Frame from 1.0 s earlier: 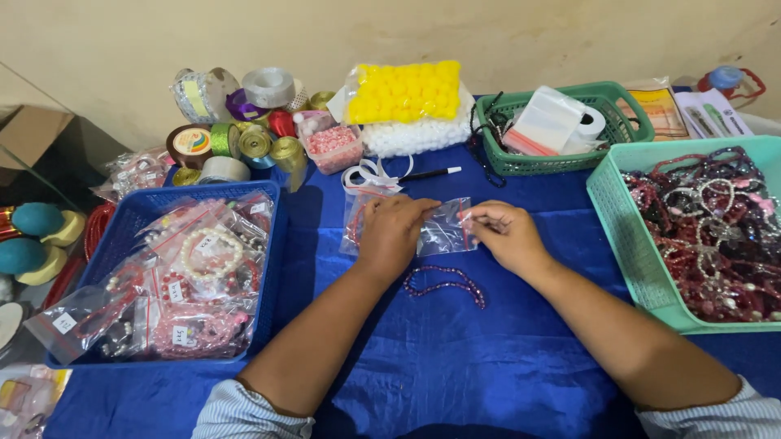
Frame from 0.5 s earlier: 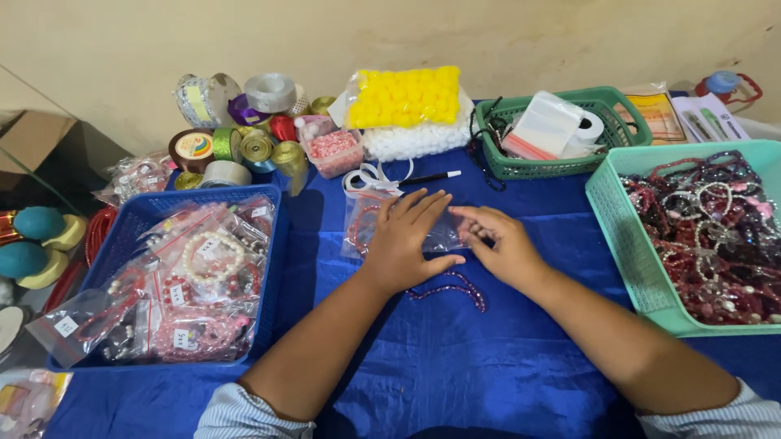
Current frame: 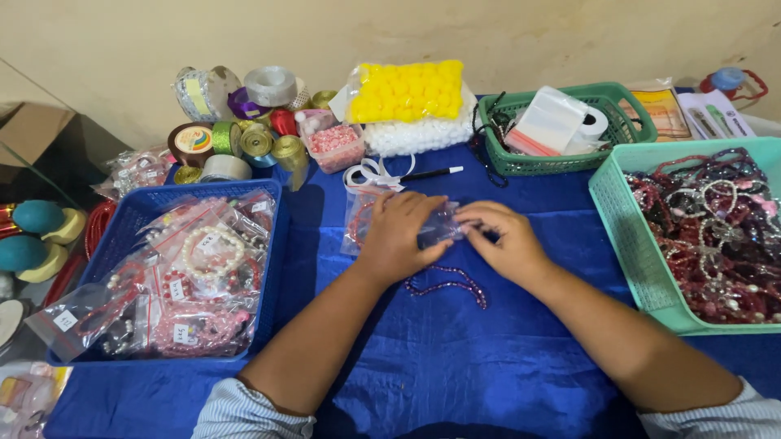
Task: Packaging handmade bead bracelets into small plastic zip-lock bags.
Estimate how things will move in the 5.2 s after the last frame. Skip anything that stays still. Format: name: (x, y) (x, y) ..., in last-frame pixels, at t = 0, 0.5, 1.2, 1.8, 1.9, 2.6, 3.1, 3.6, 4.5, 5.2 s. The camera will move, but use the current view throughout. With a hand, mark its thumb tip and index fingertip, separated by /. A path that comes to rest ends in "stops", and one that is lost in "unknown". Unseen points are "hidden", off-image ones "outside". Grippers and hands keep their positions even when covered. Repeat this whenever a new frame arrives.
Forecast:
small clear zip-lock bag: (434, 226) (418, 213) (419, 214) (437, 229) (437, 229) (451, 245) (450, 255) (449, 256) (461, 261) (458, 253)
purple bead bracelet: (447, 282) (439, 279) (463, 255) (480, 227) (481, 227) (473, 233) (462, 245) stops
left hand: (449, 247)/(443, 199) (434, 232)/(426, 185) (434, 231)/(423, 186) (453, 248)/(445, 201) (453, 249)/(446, 200) (457, 246)/(457, 210) (462, 250)/(442, 246) (461, 245)/(458, 246) (463, 243)/(469, 228) (452, 232)/(461, 216)
right hand: (465, 229)/(457, 218) (443, 295)/(436, 267) (466, 249)/(462, 239) (487, 217)/(483, 208) (488, 217)/(484, 207) (475, 224)/(474, 213) (471, 231)/(464, 224) (469, 233)/(463, 218) (480, 213)/(480, 198) (470, 224)/(471, 216)

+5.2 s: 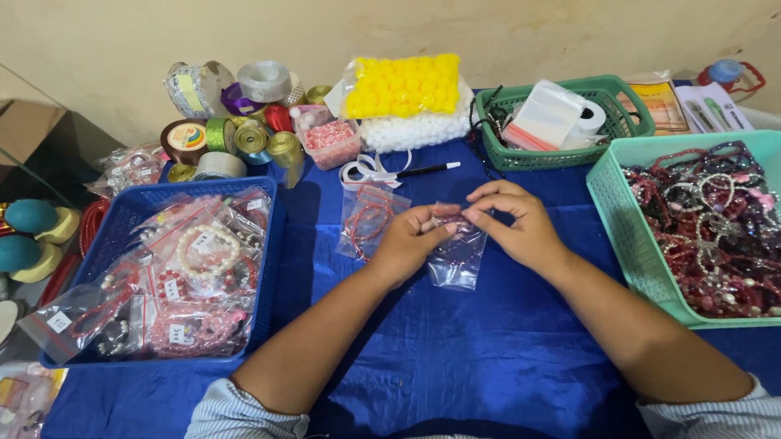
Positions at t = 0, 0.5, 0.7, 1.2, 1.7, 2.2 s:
small clear zip-lock bag: (458, 248) (466, 228) (467, 230) (469, 229) (465, 228) (459, 237)
purple bead bracelet: (458, 241) (466, 226) (467, 227) (469, 226) (465, 226) (462, 242)
left hand: (452, 227)/(461, 210) (457, 246)/(463, 235) (457, 251)/(461, 236) (461, 258)/(461, 242) (466, 251)/(463, 246) (463, 244)/(469, 236)
right hand: (470, 218)/(471, 211) (483, 201)/(481, 198) (482, 202)/(481, 199) (484, 198)/(482, 196) (487, 200)/(483, 196) (475, 213)/(473, 200)

